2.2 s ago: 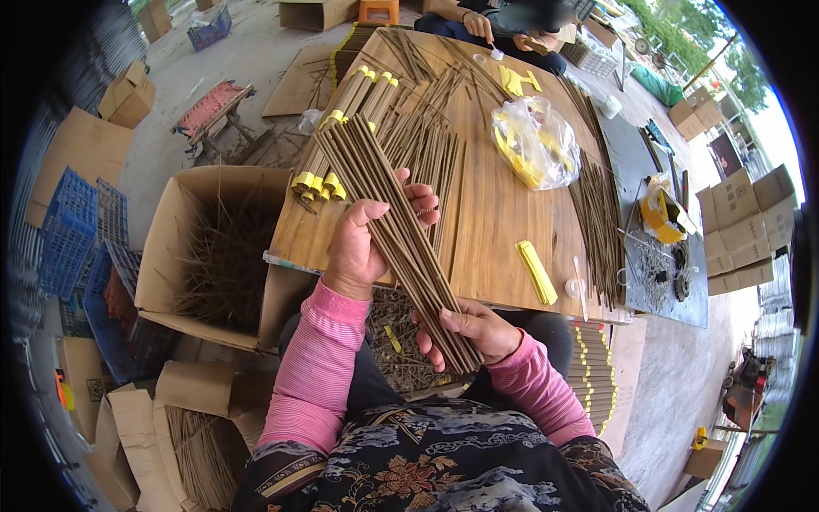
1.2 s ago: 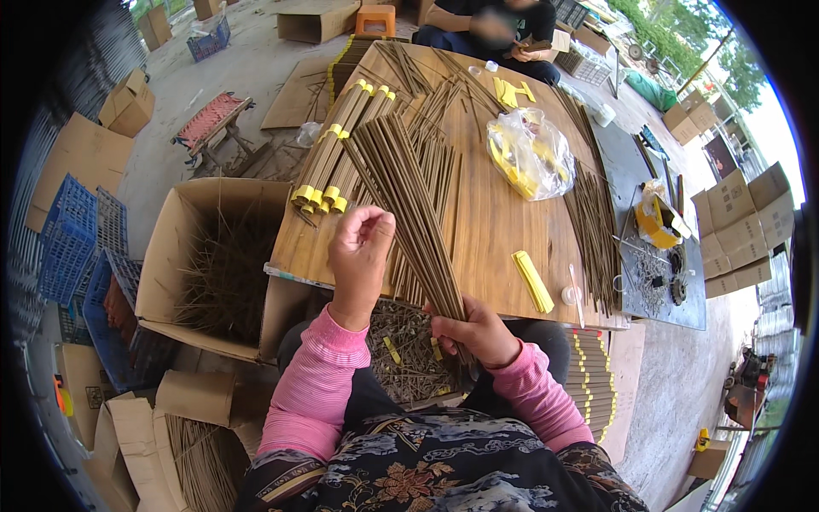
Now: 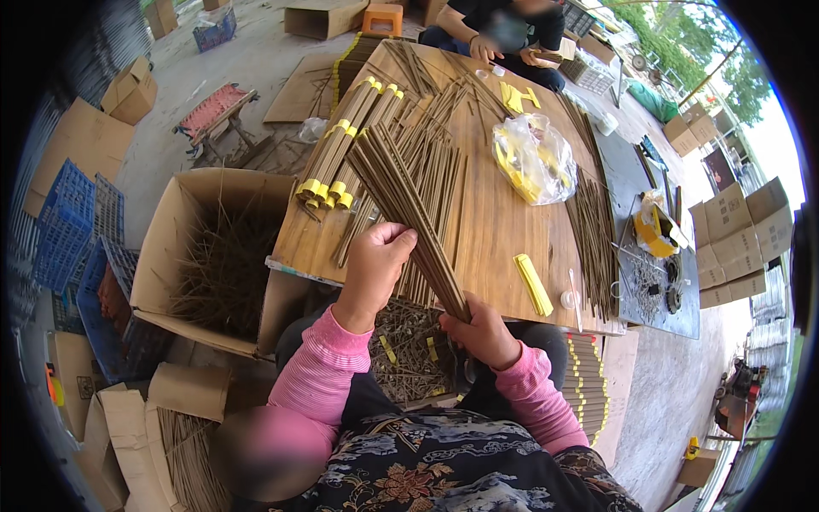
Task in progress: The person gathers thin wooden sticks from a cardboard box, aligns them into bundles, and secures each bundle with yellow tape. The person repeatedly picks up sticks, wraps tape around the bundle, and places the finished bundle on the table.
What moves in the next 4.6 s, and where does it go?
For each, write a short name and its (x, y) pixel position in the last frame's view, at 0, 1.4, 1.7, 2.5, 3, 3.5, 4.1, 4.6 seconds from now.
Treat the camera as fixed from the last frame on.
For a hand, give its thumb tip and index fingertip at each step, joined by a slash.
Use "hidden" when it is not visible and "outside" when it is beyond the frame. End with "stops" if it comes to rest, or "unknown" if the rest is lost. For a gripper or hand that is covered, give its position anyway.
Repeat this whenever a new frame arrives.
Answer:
single thin brown stick: hidden hidden hidden (330, 227) (223, 231) hidden hidden hidden
left hand: (415, 234)/(417, 238) (392, 219)/(397, 212) (396, 218)/(399, 218) (279, 193)/(281, 200) (212, 234)/(222, 230) (420, 234)/(439, 223) (399, 251)/(440, 218) (412, 230)/(423, 207)
right hand: (442, 318)/(447, 311) (439, 331)/(430, 318) (435, 330)/(432, 317) (441, 334)/(435, 320) (445, 333)/(434, 319) (445, 327)/(428, 321) (456, 317)/(424, 313) (452, 321)/(423, 310)

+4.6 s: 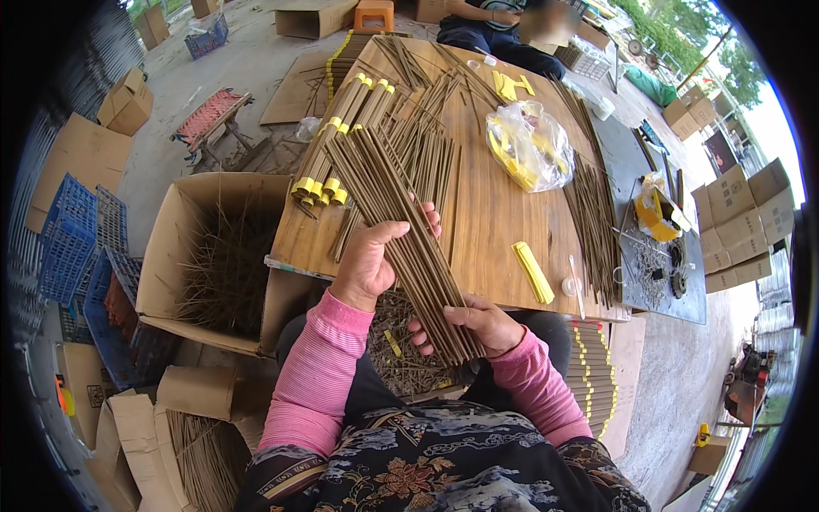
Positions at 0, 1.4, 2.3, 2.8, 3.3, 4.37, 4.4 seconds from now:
bundle of thin brown sticks: (407, 243) (369, 241) (366, 238) (369, 238) (377, 238) stops
small bunch of thin brown sticks: hidden hidden (441, 211) (452, 216) (460, 220) (467, 214) (466, 214)
left hand: (404, 222)/(415, 199) (357, 191)/(358, 198) (354, 190)/(352, 194) (359, 190)/(355, 201) (366, 192)/(364, 198) (373, 194)/(376, 199) (374, 194)/(379, 198)
right hand: (448, 311)/(419, 301) (439, 265)/(439, 268) (427, 224)/(443, 240) (445, 221)/(447, 229) (457, 224)/(453, 231) stops

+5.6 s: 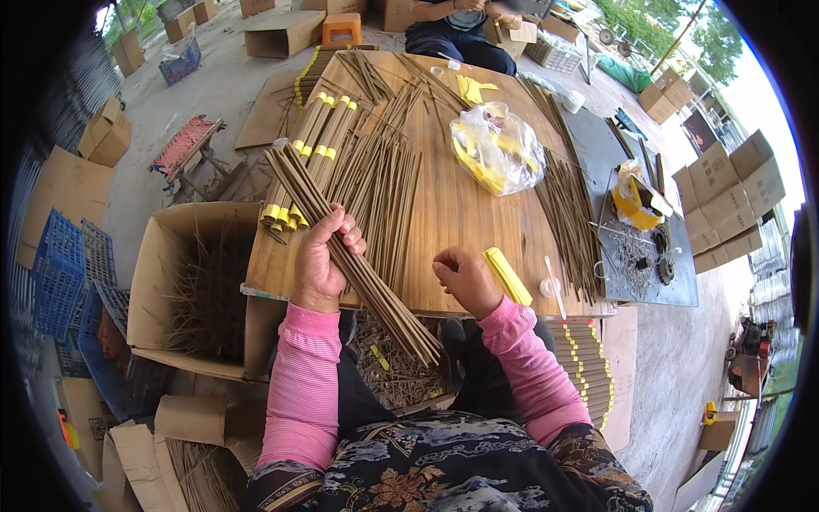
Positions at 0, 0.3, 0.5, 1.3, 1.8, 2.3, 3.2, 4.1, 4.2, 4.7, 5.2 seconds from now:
bundle of thin brown sticks: (347, 256) (339, 255) (341, 257) (360, 254) (427, 174) (431, 196) (399, 193) (412, 293) (409, 302) (409, 324) (406, 332)
left hand: (336, 212)/(337, 210) (328, 214)/(331, 211) (333, 213)/(334, 212) (359, 217)/(362, 217) (469, 197)/(456, 180) (484, 208)/(476, 191) (450, 191)/(424, 163) (409, 225)/(403, 213) (409, 232)/(401, 223) (399, 247)/(399, 250) (410, 259)/(402, 278)
right hand: (432, 265)/(434, 264) (409, 263)/(424, 266) (409, 259)/(424, 263) (419, 305)/(423, 300) (457, 246)/(458, 223) (431, 256)/(448, 208) (412, 288)/(413, 279) (428, 378)/(423, 361) (425, 381)/(423, 366) (423, 393)/(428, 383) (420, 399)/(426, 387)

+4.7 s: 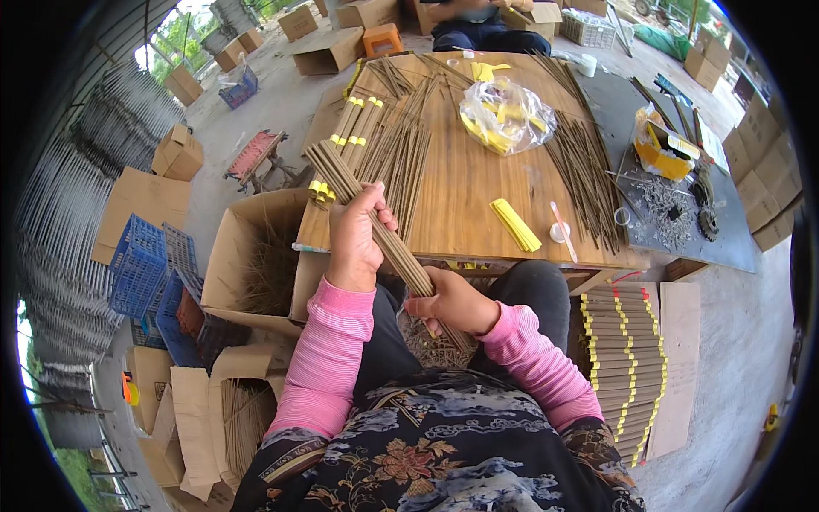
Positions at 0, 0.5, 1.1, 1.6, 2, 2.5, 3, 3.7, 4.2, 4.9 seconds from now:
bundle of thin brown sticks: (388, 242) (384, 247) (385, 262) (383, 256) (371, 246) (371, 253) (366, 261) (339, 239) (348, 238) (431, 201)
left hand: (373, 182)/(376, 186) (375, 186)/(373, 201) (362, 192)/(365, 205) (360, 193)/(367, 202) (355, 197)/(357, 208) (349, 201)/(349, 215) (328, 196)/(333, 212) (312, 190)/(317, 208) (334, 201)/(337, 207) (465, 153)/(445, 145)
right hand: (407, 309)/(415, 303) (406, 316)/(415, 308) (403, 328)/(409, 327) (402, 328)/(411, 326) (403, 316)/(412, 307) (399, 322)/(411, 316) (403, 331)/(408, 326) (411, 339)/(414, 325) (383, 317)/(393, 303) (418, 298)/(429, 303)

